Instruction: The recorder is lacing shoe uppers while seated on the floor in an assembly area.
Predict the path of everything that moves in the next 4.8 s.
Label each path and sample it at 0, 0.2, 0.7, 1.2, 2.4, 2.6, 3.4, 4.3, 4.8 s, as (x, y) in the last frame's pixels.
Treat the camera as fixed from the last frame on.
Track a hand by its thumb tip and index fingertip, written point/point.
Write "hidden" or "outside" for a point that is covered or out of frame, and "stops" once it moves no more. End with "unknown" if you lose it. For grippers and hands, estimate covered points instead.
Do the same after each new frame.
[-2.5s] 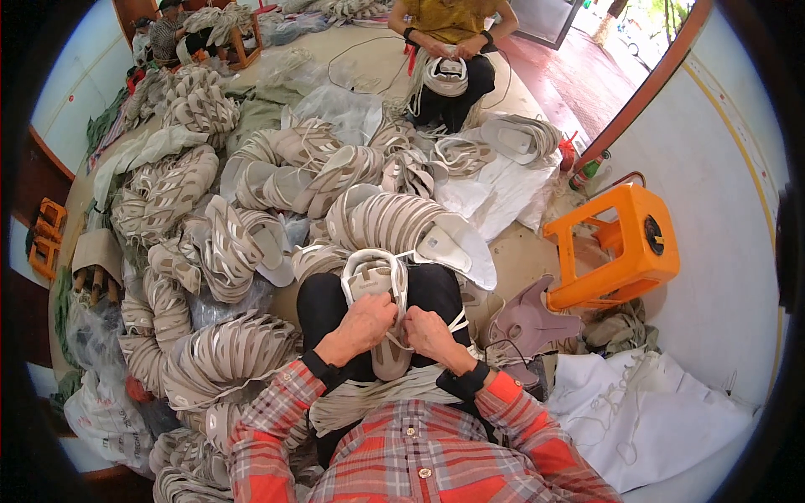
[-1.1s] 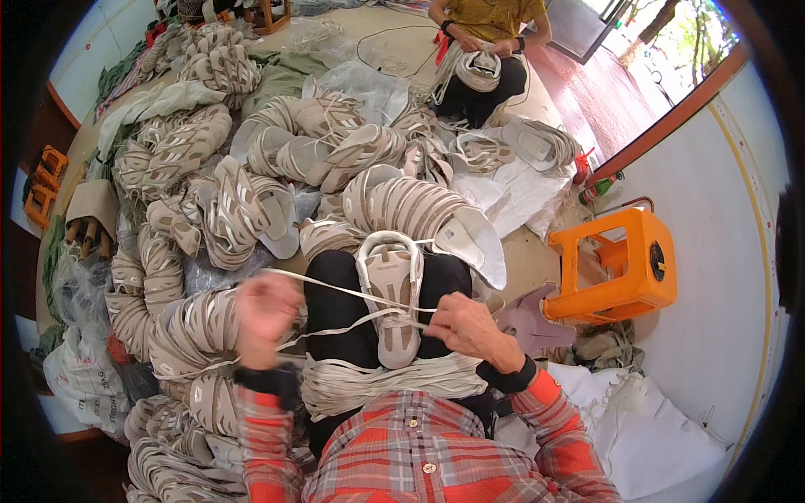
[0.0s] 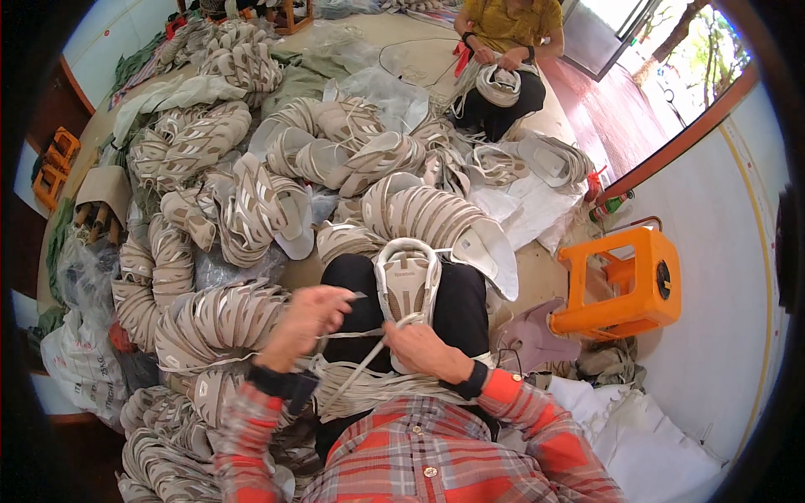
flat cream shoelace: (375, 340) (388, 332) (391, 335) (393, 333) (431, 305) (432, 306) (427, 304) (395, 301) (384, 304)
left hand: (334, 297)/(343, 295) (379, 318)/(379, 323) (381, 313)/(375, 317) (378, 317)/(375, 319) (365, 316)/(362, 301) (373, 315)/(373, 300) (413, 302)/(415, 295) (349, 296)/(345, 299) (100, 292)/(101, 296)
right hand: (385, 348)/(388, 340) (407, 359)/(406, 349) (401, 306)/(393, 296) (396, 310)/(388, 307) (631, 267)/(628, 267) (668, 274)/(669, 269) (438, 307)/(438, 303) (423, 317)/(423, 307) (442, 306)/(441, 300)

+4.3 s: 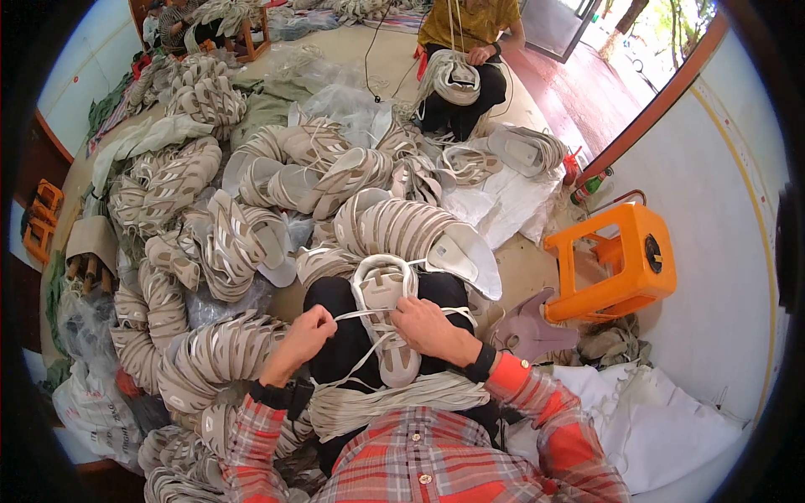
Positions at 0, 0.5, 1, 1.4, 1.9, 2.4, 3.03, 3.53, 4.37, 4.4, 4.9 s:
beige and white shoe upper: (389, 318) (388, 323) (301, 360) (388, 339) (383, 325) (376, 321) (382, 307) (378, 315) (408, 323) stops
flat cream shoelace: (375, 319) (367, 322) (297, 368) (431, 329) (388, 328) (389, 325) (393, 298) (387, 311) (394, 322) (393, 324) (407, 308)
left hand: (328, 320)/(326, 324) (97, 344)/(98, 347) (286, 251)/(295, 245) (384, 298)/(384, 286) (381, 284)/(384, 281) (384, 284)/(388, 281) (390, 294)/(389, 291) (384, 302)/(385, 292) (361, 306)/(361, 305) (369, 311)/(366, 309) (396, 329)/(397, 313)
right hand: (405, 330)/(404, 321) (421, 318)/(419, 313) (356, 65)/(317, 80) (744, 222)/(737, 199) (407, 314)/(402, 306) (407, 313)/(403, 305) (394, 308)/(396, 303) (378, 317)/(371, 300) (318, 435)/(311, 423) (317, 453)/(304, 443) (444, 324)/(442, 325)

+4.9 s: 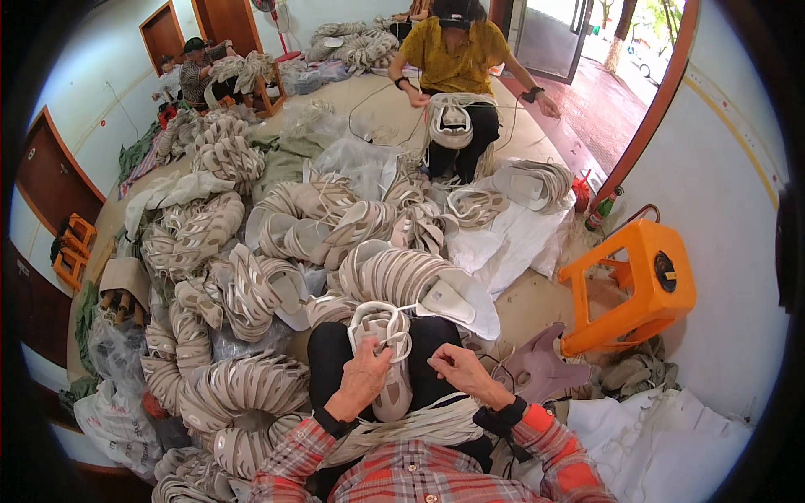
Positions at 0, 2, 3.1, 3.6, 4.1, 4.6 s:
beige and white shoe upper: (385, 358) (373, 343) (380, 357) stops
flat cream shoelace: (398, 347) hidden (376, 374) (373, 377) (352, 359) (411, 344)
left hand: (388, 366)/(389, 352) (235, 358)/(236, 354) (361, 355)/(359, 359) (359, 356)/(351, 364) (298, 378)/(307, 366) (365, 348)/(364, 328)
right hand: (432, 362)/(433, 363) (318, 451)/(330, 444) (374, 347)/(373, 352) (379, 351)/(378, 344) (383, 308)/(384, 310) (631, 275)/(629, 267)

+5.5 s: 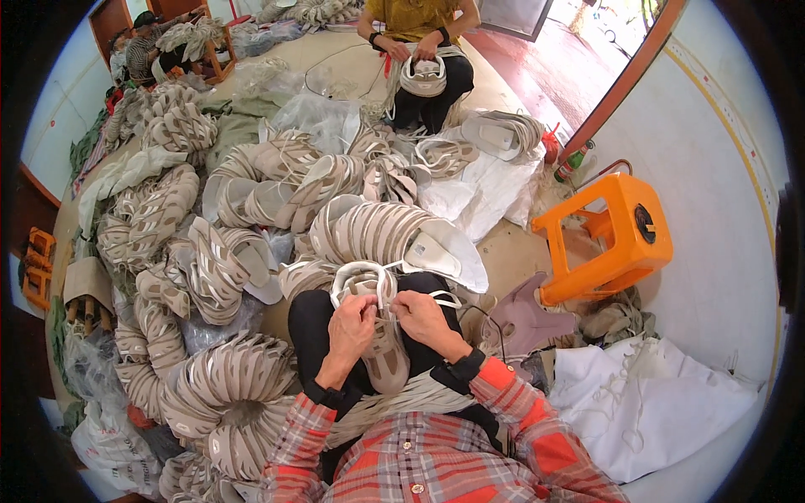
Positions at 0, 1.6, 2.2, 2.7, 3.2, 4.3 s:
flat cream shoelace: (387, 314) (351, 320) (344, 311) (302, 349) (361, 335) (354, 321)
left hand: (373, 307)/(376, 300) (270, 332)/(276, 334) (154, 344)/(157, 344) (207, 310)/(209, 303) (339, 321)/(337, 321) (305, 329)/(313, 320)
right hand: (397, 304)/(398, 305) (403, 328)/(409, 315) (392, 313)/(384, 299) (331, 365)/(328, 361) (374, 311)/(366, 302) (382, 263)/(390, 256)

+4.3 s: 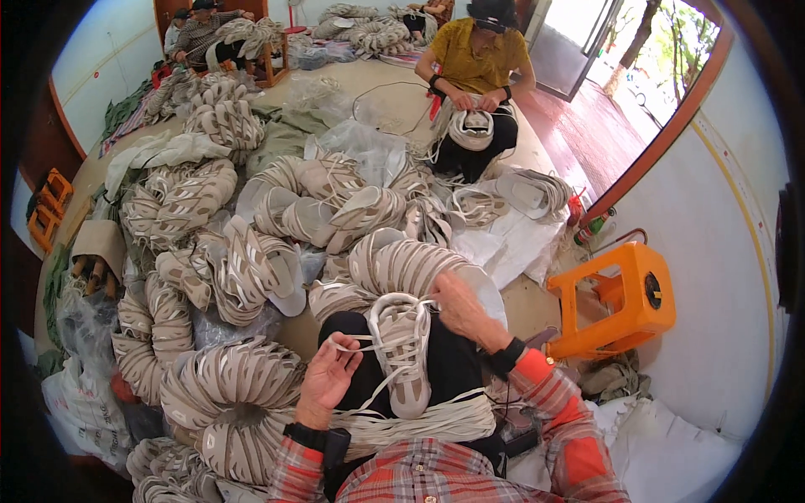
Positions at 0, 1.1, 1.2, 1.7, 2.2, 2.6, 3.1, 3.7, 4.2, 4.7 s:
flat cream shoelace: (387, 347) (397, 349) (398, 348) (401, 339) (374, 357) (350, 370) (310, 479) (395, 350) (389, 348) (388, 352)
left hand: (339, 347)/(348, 340) (350, 358)/(351, 349) (364, 365)/(361, 355) (382, 378)/(376, 374) (321, 379)/(319, 379) (161, 458)/(161, 459) (100, 332)/(107, 328) (382, 372)/(378, 373) stops
right hand: (422, 298)/(430, 293) (441, 287)/(433, 280) (459, 278)/(451, 273) (478, 315)/(479, 303) (367, 379)/(370, 382) (416, 335)/(421, 344) (358, 490)/(357, 480) (397, 383)/(395, 371) (396, 385)/(387, 366) (397, 363)/(396, 371)

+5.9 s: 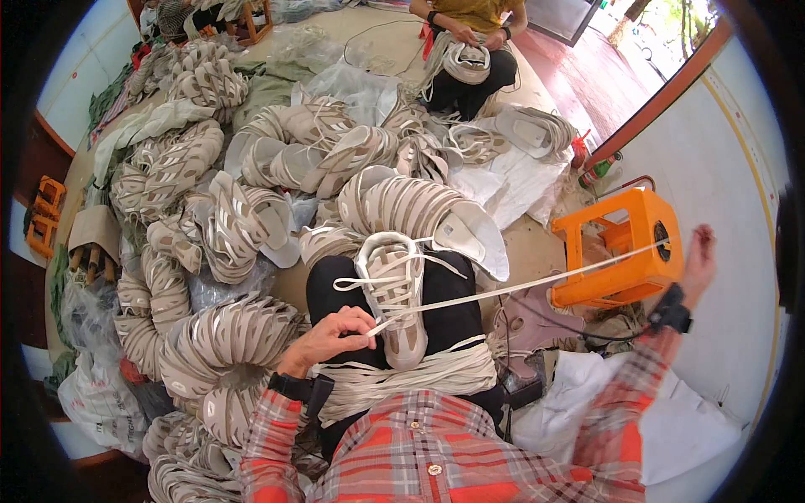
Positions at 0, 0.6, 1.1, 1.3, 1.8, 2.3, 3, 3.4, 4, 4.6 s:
flat cream shoelace: (402, 308) (410, 293) (415, 285) (410, 285) (414, 281) (400, 283) (400, 283) (408, 289) (406, 279) (384, 295)
left hand: (374, 338)/(377, 339) (399, 312)/(396, 299) (407, 313)/(412, 296) (402, 308)/(413, 295) (408, 294)/(406, 290) (314, 223)/(325, 222) (341, 180)/(340, 184) (396, 294)/(395, 286) (384, 295)/(385, 289) (122, 291)/(120, 280)
right hand: (705, 238)/(704, 230) (514, 283)/(513, 273) (427, 298)/(425, 293) (424, 295)/(425, 288) (424, 295)/(427, 285) (348, 310)/(337, 314) (337, 305)/(311, 304) (410, 332)/(409, 323) (416, 309)/(417, 300) (437, 312)/(438, 304)

